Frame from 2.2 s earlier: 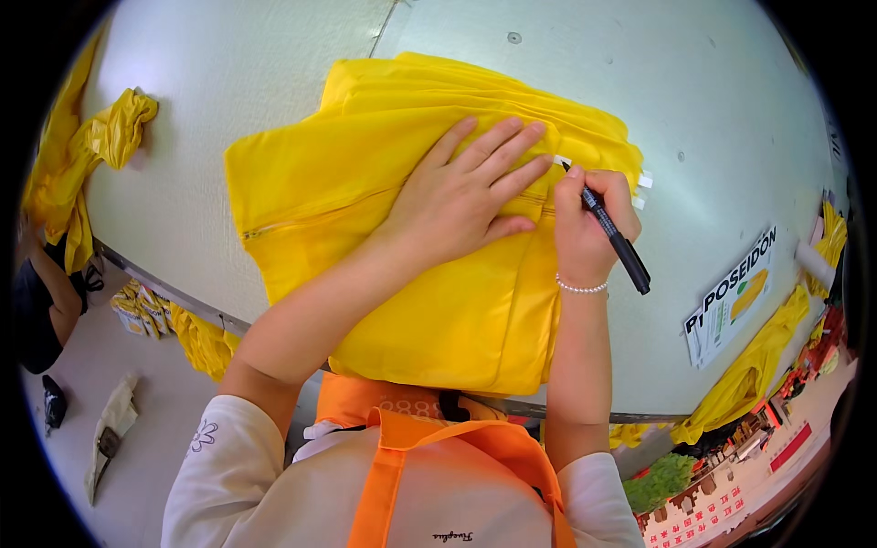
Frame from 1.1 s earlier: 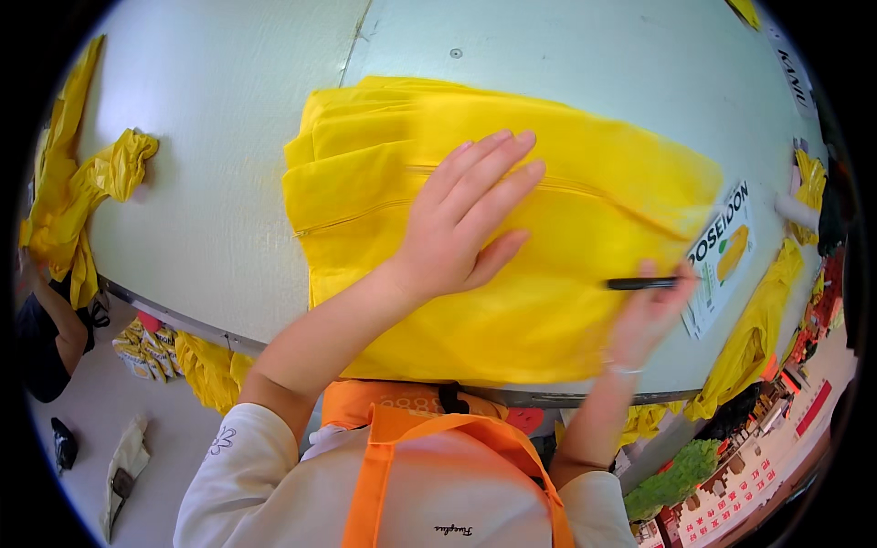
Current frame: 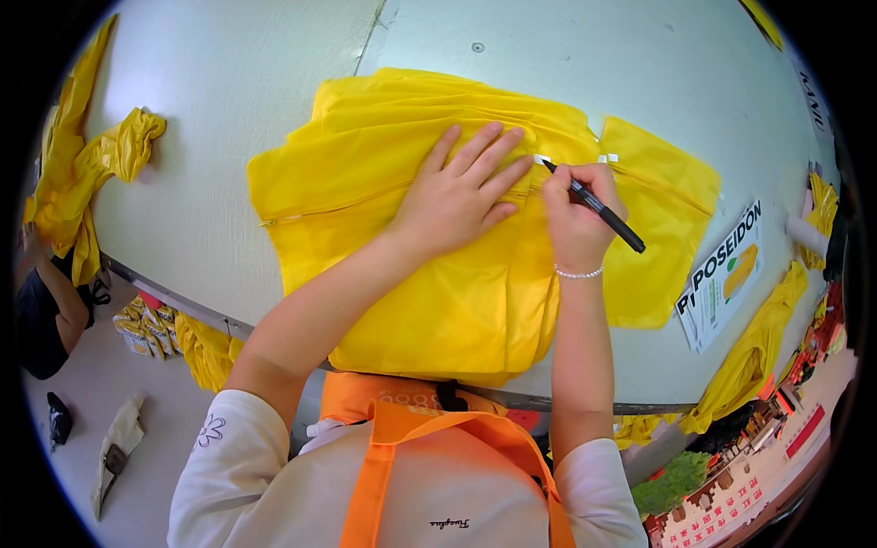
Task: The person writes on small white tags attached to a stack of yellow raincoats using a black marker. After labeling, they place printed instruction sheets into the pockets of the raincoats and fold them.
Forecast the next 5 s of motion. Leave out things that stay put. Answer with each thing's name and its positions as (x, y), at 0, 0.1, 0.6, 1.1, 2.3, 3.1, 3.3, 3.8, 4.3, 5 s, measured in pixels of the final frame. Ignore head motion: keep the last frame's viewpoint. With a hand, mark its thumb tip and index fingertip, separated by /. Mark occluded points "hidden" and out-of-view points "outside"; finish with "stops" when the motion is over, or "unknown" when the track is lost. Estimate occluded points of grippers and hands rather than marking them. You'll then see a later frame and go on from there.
black marker: (595, 205) (591, 204) (592, 204) (570, 279) (776, 413) (700, 244) (668, 258) (565, 224) (554, 186) (564, 192)
yellow zippered pouch: (393, 249) (393, 250) (393, 250) (451, 247) (771, 325) (642, 241) stops
yellow zippered pouch: hidden hidden hidden hidden (418, 233) (411, 244) (403, 245) (361, 258) (360, 239) (361, 237)
left hand: (507, 207)/(528, 162) (508, 207)/(528, 162) (509, 208)/(527, 162) (515, 248)/(529, 162) (636, 301)/(632, 197) (540, 278)/(558, 226) (516, 229)/(541, 180) (480, 217)/(493, 167) (486, 187)/(486, 139) (489, 186)/(488, 138)
right hand: (556, 166)/(566, 178) (554, 164)/(564, 178) (556, 168)/(566, 178) (544, 259)/(565, 247) (793, 404)/(801, 400) (696, 235)/(704, 230) (671, 237)/(682, 229) (535, 187)/(545, 177) (514, 147)/(523, 155) (521, 156)/(531, 154)

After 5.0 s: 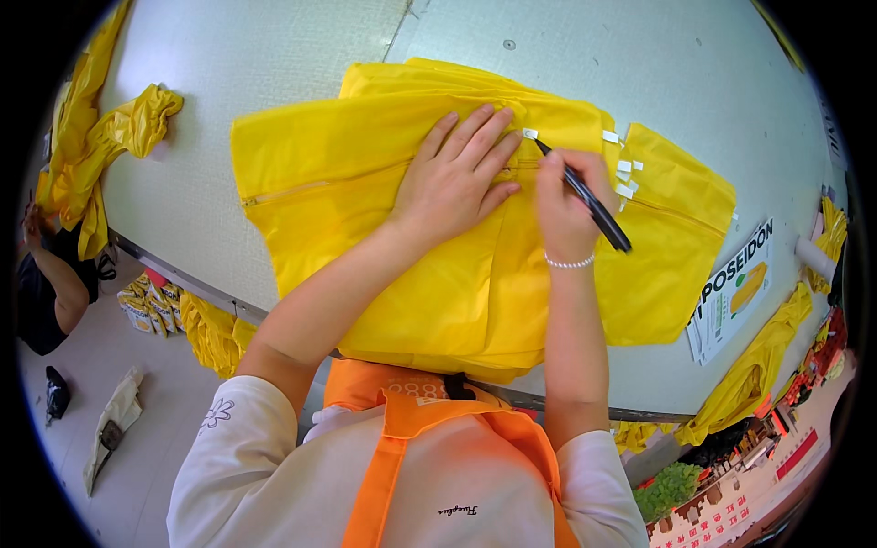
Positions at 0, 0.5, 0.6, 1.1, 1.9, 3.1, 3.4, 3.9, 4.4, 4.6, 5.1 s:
black marker: (585, 196) (629, 331) (728, 356) (705, 268) (585, 191) (732, 321) (703, 272) (592, 193) (569, 169) (565, 167) (569, 233)
yellow zippered pouch: (378, 226) (524, 251) (625, 272) (658, 251) (658, 251) hidden hidden hidden hidden hidden hidden
yellow zippered pouch: hidden hidden (403, 240) (386, 243) (381, 226) (658, 269) (654, 250) stops
yellow zippered pouch: hidden hidden hidden hidden hidden (442, 233) (400, 252) (365, 250) (379, 236) (382, 237) (387, 238)
left hand: (511, 184)/(513, 136) (488, 250)/(497, 134) (564, 253)/(554, 150) (492, 248)/(505, 191) (510, 182)/(524, 142) (585, 237)/(598, 171) (503, 238)/(519, 182) (487, 199)/(497, 139) (495, 180)/(499, 125) stops
right hand: (545, 157)/(556, 155) (633, 291)/(653, 294) (719, 316)/(733, 321) (701, 233)/(714, 215) (551, 153)/(558, 161) (722, 298)/(735, 294) (704, 262)/(719, 251) (546, 156)/(554, 153) (524, 130)/(535, 141) (523, 131)/(534, 141) (542, 188)/(550, 176)

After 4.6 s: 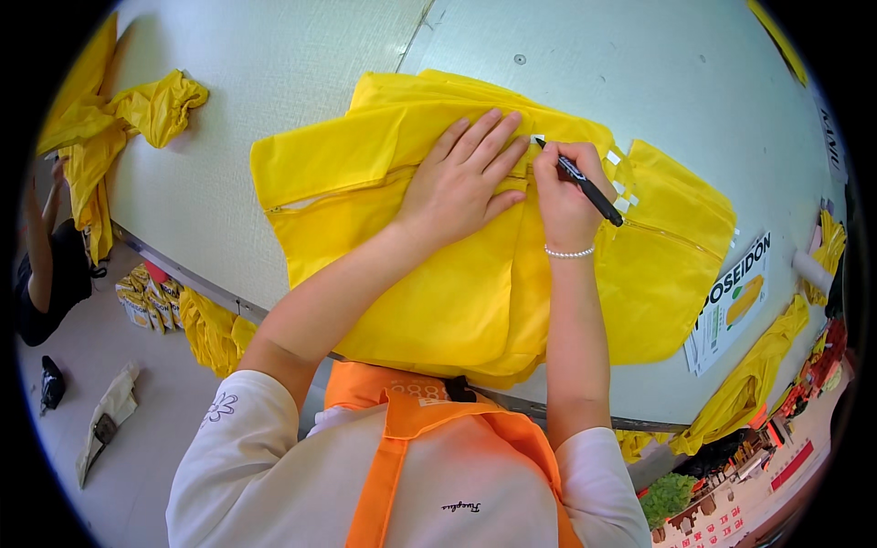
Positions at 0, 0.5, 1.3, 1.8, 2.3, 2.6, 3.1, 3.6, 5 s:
black marker: (581, 182) (584, 244) (708, 292) (596, 211) (573, 209) (570, 209) (558, 252) (703, 345) (584, 211)
yellow zippered pouch: (403, 241) (406, 242) (654, 263) (654, 263) (654, 263) (654, 263) (654, 263) hidden hidden
yellow zippered pouch: hidden hidden (417, 238) (387, 248) (388, 245) (388, 246) (389, 248) (619, 261) (666, 267)
yellow zippered pouch: hidden hidden hidden hidden hidden hidden hidden (377, 250) (409, 238)
left hand: (517, 192)/(524, 141) (519, 197)/(522, 141) (530, 250)/(543, 186) (508, 210)/(516, 160) (512, 208)/(524, 169) unknown
right hand: (544, 146)/(554, 156) (560, 201)/(569, 190) (706, 283)/(723, 273) (569, 181)/(569, 170) (540, 169)/(548, 181) (538, 168)/(545, 181) (537, 213)/(553, 198) (706, 317)/(714, 319) (556, 172)/(564, 182)

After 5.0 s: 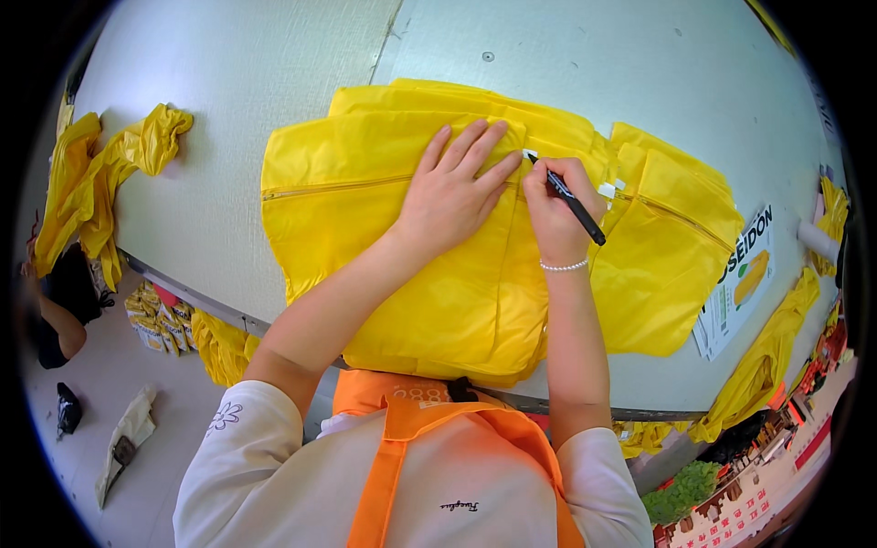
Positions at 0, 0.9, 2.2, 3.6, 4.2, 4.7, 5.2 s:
black marker: (569, 200) (722, 327) (553, 211) (696, 284) (564, 184) (555, 184) (490, 238)
yellow zippered pouch: (395, 244) (629, 255) (658, 251) hidden hidden hidden hidden
yellow zippered pouch: hidden (412, 242) (372, 252) (680, 261) stops
yellow zippered pouch: hidden hidden hidden (391, 261) (373, 239) stops
left hand: (502, 183)/(516, 156) (541, 218)/(543, 152) (491, 199)/(502, 168) (507, 223)/(517, 174) (484, 173)/(499, 146) (483, 171)/(501, 148) (472, 172)/(489, 149)
right hand: (536, 163)/(545, 172) (721, 296)/(729, 300) (523, 176)/(534, 186) (700, 249)/(715, 234) (523, 154)/(534, 159) (519, 156)/(528, 162) (491, 232)/(497, 210)

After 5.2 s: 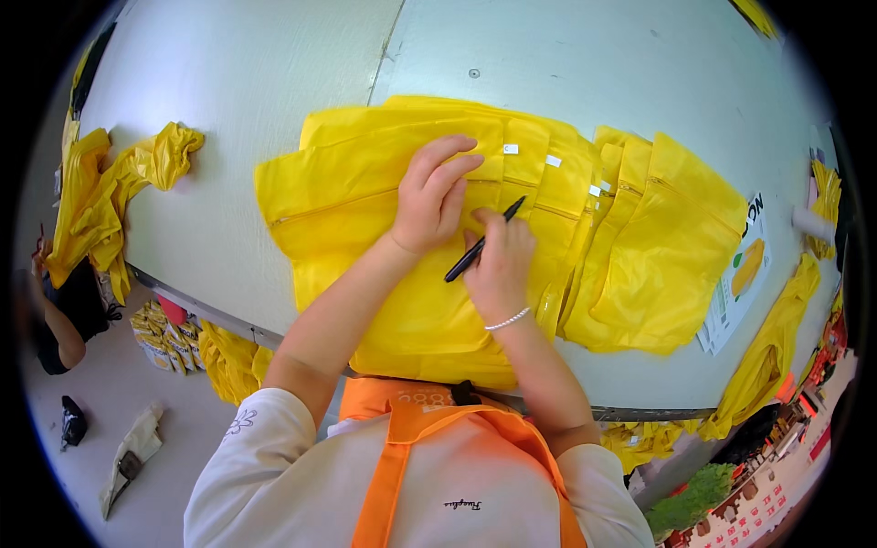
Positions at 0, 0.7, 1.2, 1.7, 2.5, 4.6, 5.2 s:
black marker: (484, 241) (687, 266) (542, 203) (536, 204) (726, 298) (734, 298) (554, 183)
yellow zippered pouch: (377, 247) (660, 244) (660, 244) (660, 244) hidden hidden hidden
yellow zippered pouch: hidden (366, 257) (375, 252) (375, 250) (655, 257) hidden hidden
yellow zippered pouch: hidden hidden hidden hidden (445, 248) (662, 255) (663, 242)
yellow zippered pouch: hidden hidden hidden hidden hidden (446, 243) (375, 243)
left hand: (463, 181)/(476, 158) (468, 214)/(469, 166) (480, 200)/(482, 168) (482, 201)/(482, 169) (576, 243)/(578, 181) (573, 236)/(584, 183) (475, 193)/(470, 154)
right hand: (485, 236)/(488, 215) (678, 231)/(690, 210) (506, 173)/(516, 181) (503, 176)/(511, 182) (719, 280)/(727, 278) (731, 285)/(740, 284) (526, 157)/(530, 152)

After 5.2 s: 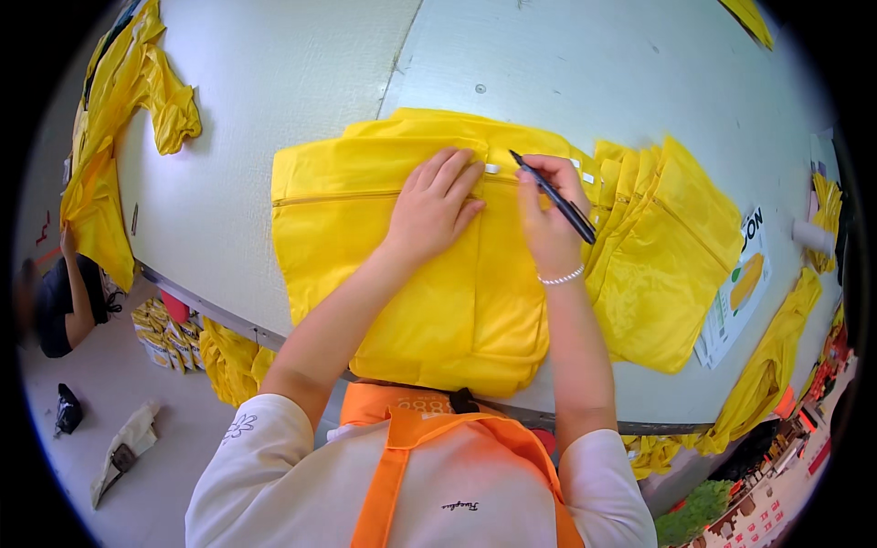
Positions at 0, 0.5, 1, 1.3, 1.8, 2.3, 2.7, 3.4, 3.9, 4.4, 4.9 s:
black marker: (555, 197) (545, 183) (554, 189) (490, 241) (725, 313) (555, 201) (539, 188) (509, 246) (726, 326) (606, 229) (541, 252)
yellow zippered pouch: (381, 249) (384, 245) (386, 245) (386, 248) (659, 258) (659, 258) (659, 258) (659, 258) hidden hidden hidden
yellow zippered pouch: hidden hidden hidden hidden (450, 248) (381, 261) (380, 261) (383, 261) (657, 270) (667, 259) (667, 259)
yellow zippered pouch: hidden hidden hidden hidden hidden hidden hidden hidden (448, 261) (395, 261) (391, 285)
left hand: (479, 205)/(476, 167) (485, 194)/(484, 162) (486, 194)/(484, 163) (472, 196)/(472, 162) (554, 224)/(564, 173) (474, 202)/(481, 169) (473, 199)/(481, 170) (467, 201)/(475, 175) (570, 238)/(582, 185) (487, 226)/(488, 176) (486, 253)/(491, 213)
right hand: (529, 171)/(533, 166) (507, 162)/(518, 171) (514, 168)/(523, 171) (484, 234)/(493, 219) (722, 300)/(738, 291) (530, 179)/(535, 169) (502, 166)/(515, 175) (501, 224)/(504, 215) (719, 303)/(727, 303) (585, 208)/(579, 196) (512, 220)/(519, 227)

